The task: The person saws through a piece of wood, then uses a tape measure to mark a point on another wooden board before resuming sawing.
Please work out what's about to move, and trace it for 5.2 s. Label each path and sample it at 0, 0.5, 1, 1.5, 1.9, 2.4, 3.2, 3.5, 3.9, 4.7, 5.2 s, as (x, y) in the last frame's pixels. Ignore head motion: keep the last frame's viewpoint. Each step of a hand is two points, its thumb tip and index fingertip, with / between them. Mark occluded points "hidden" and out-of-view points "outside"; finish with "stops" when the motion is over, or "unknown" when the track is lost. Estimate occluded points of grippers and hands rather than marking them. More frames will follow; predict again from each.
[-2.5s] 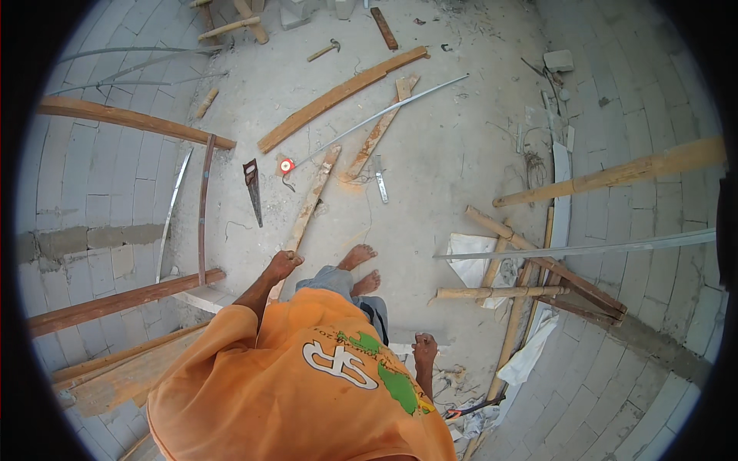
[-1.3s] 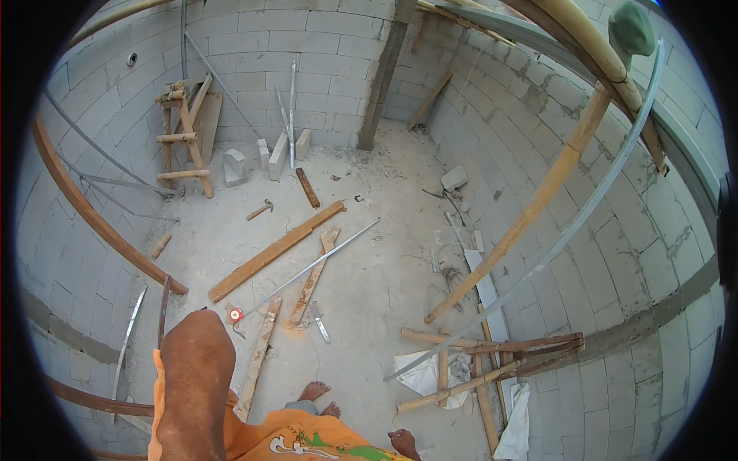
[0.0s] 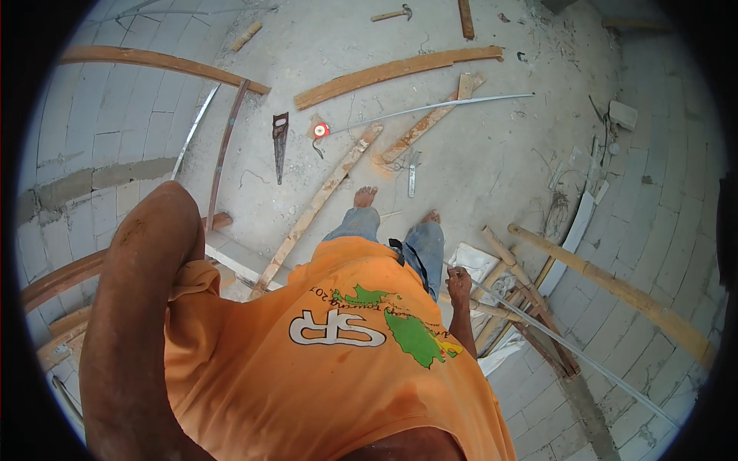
long paint-stained wooden plank: (317, 202) (317, 202) (317, 202) (317, 202) (317, 202) (329, 183) (356, 167) (359, 160) (363, 150) (337, 167) (337, 167)
right hand: (450, 266)/(450, 266) (520, 198)/(521, 200) (544, 194)/(546, 196) (524, 143)/(525, 142) (454, 105)/(445, 94) (373, 140)/(356, 133) (434, 119)/(421, 117) (439, 121)/(427, 117) (433, 120)/(418, 107) (415, 125)/(403, 117) (326, 107)/(318, 103)

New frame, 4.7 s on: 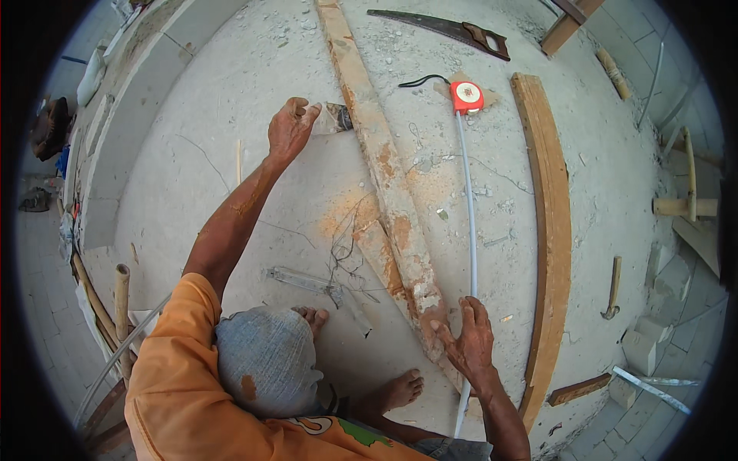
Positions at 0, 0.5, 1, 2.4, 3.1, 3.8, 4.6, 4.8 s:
red tape measure: (467, 96) (467, 96) (459, 94) hidden hidden (425, 441) (411, 414) (416, 418)
left hand: (320, 105)/(305, 101) (319, 86)/(304, 79) (324, 93)/(313, 86) unknown
right hand: (440, 322)/(465, 298) (517, 129)/(528, 118) (461, 113)/(476, 94) unknown

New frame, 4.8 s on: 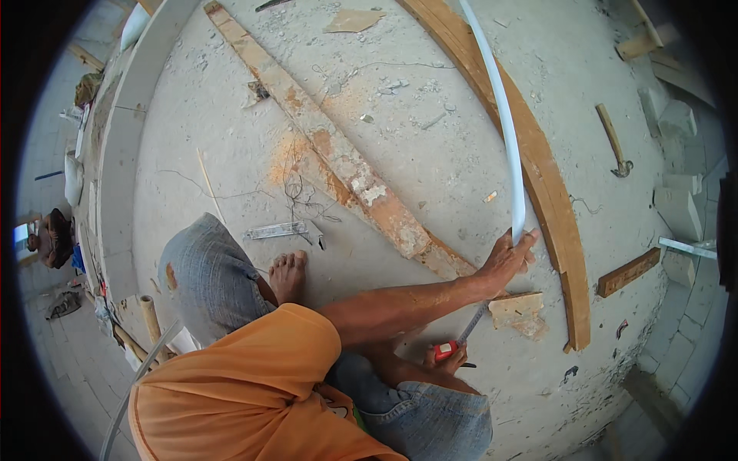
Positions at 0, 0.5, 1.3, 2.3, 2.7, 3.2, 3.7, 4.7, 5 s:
red tape measure: (445, 350) (455, 371) (485, 338) (428, 301) (431, 286) stops
left hand: (532, 222)/(529, 240) (496, 126)/(482, 96) (327, 31)/(333, 17) (269, 68)/(272, 58) (266, 74)/(267, 67) (317, 122)/(319, 96) (321, 147)/(330, 126) (323, 152)/(334, 132) (331, 172)/(348, 134)
right hand: (428, 337)/(465, 334) (408, 301)/(428, 300) (435, 314)/(443, 304) (430, 296)/(427, 276) (426, 288)/(428, 266) (427, 285)/(433, 263) (417, 284)/(434, 262) stops

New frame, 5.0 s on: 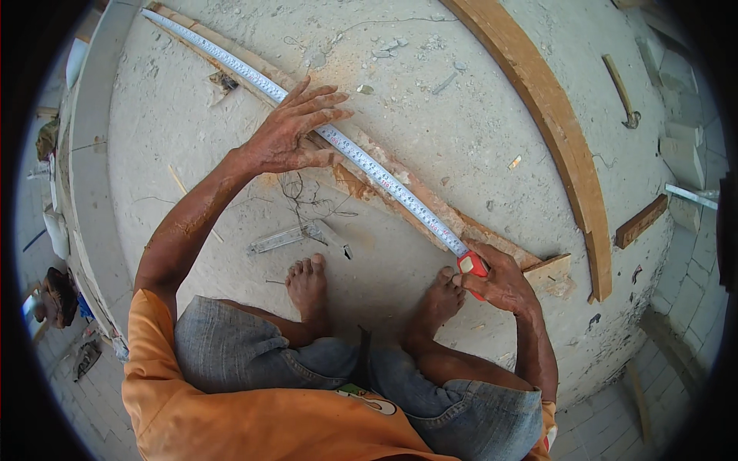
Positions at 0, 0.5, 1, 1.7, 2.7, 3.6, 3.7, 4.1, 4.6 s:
long paint-stained wooden plank: (309, 119) (309, 119) (309, 119) (309, 119) (301, 102) (306, 103) (308, 103) (307, 104) (297, 99)
red tape measure: (473, 271) (473, 271) (467, 272) (474, 267) (493, 168) (528, 200) (529, 204) (515, 216) (510, 230)
left hand: (337, 162)/(350, 112) (375, 199)/(394, 135) (375, 192)/(400, 133) (381, 188)/(408, 115) (381, 185)/(388, 138) (376, 186)/(381, 142) stops
right hand: (458, 278)/(468, 241) (457, 280)/(469, 240) (450, 284)/(472, 243) (461, 277)/(478, 239) (478, 173)/(474, 142) (512, 204)/(516, 173) (515, 209)/(521, 178) (498, 212)/(512, 199) (502, 206)/(505, 199)

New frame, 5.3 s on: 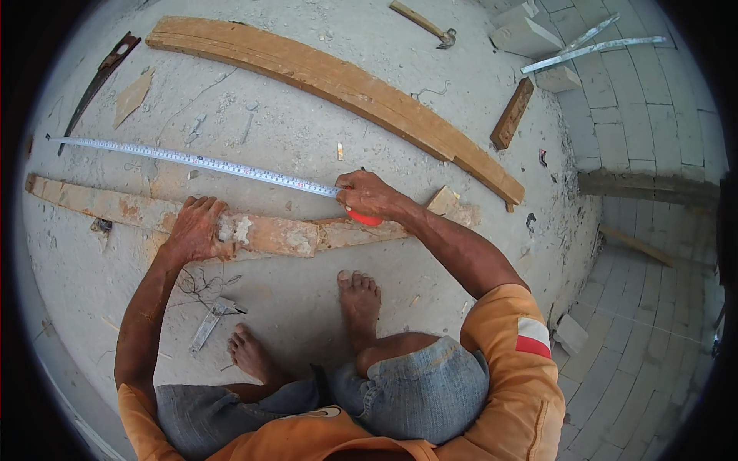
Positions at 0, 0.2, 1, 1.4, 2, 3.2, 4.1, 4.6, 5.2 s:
long paint-stained wooden plank: (165, 216) (160, 219) (156, 217) (157, 215) (149, 218) (101, 225) (143, 150) (161, 125) (162, 124)
red tape measure: (361, 210) (360, 208) (380, 192) (386, 189) (450, 227) (422, 287) stops
left hand: (236, 250)/(220, 203) (234, 252)/(218, 205) (239, 247)/(224, 207) (242, 246)/(224, 204) (237, 249)/(225, 210) (254, 251)/(229, 204) (270, 84)/(232, 62) (281, 55)/(246, 41) (269, 62)/(231, 38)
right hand: (340, 195)/(341, 194) (340, 195)/(341, 197) (370, 166)/(371, 161) (377, 166)/(378, 157) (439, 229)/(452, 211) (280, 209)/(307, 214) (270, 42)/(296, 44) (284, 30)/(300, 15) (270, 34)/(282, 21)

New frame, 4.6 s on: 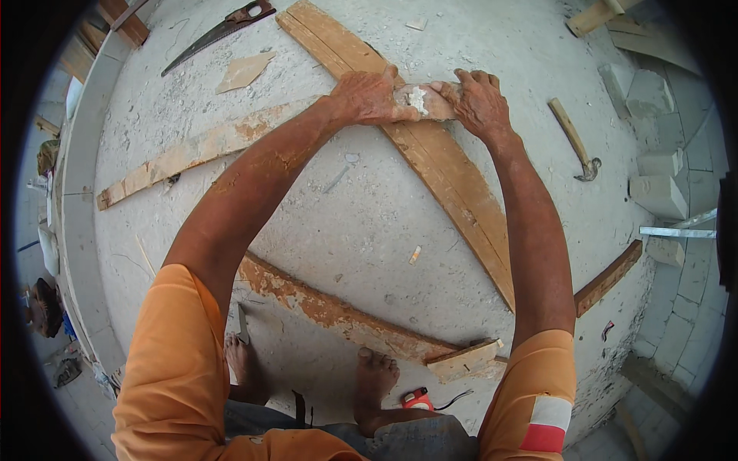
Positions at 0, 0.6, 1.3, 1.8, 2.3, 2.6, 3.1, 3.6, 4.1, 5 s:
long paint-stained wooden plank: (259, 127) (261, 127) (242, 150) (228, 167) (256, 159) (275, 135) (262, 129) (256, 132) (269, 127) (268, 128)
hand saw with dark red handle: (220, 32) (220, 32) (220, 32) (220, 32) (219, 32) outside (460, 102) (463, 113) (421, 101) (410, 95)
left hand: (416, 116)/(387, 75) (400, 117)/(372, 62) (405, 124)/(379, 84) (409, 134)/(388, 98) (396, 136)/(388, 108) (403, 126)/(381, 83) (399, 116)/(375, 75) (393, 114)/(366, 65) (371, 128)/(355, 87) (363, 125)/(355, 90)
right hand: (432, 86)/(458, 74) (414, 82)/(436, 69) (419, 81)/(437, 73) (278, 12)/(276, 7) (238, 31)/(240, 27) outside (476, 176)/(492, 173) (453, 196)/(461, 177) (432, 175)/(447, 167) (428, 157)/(448, 140)

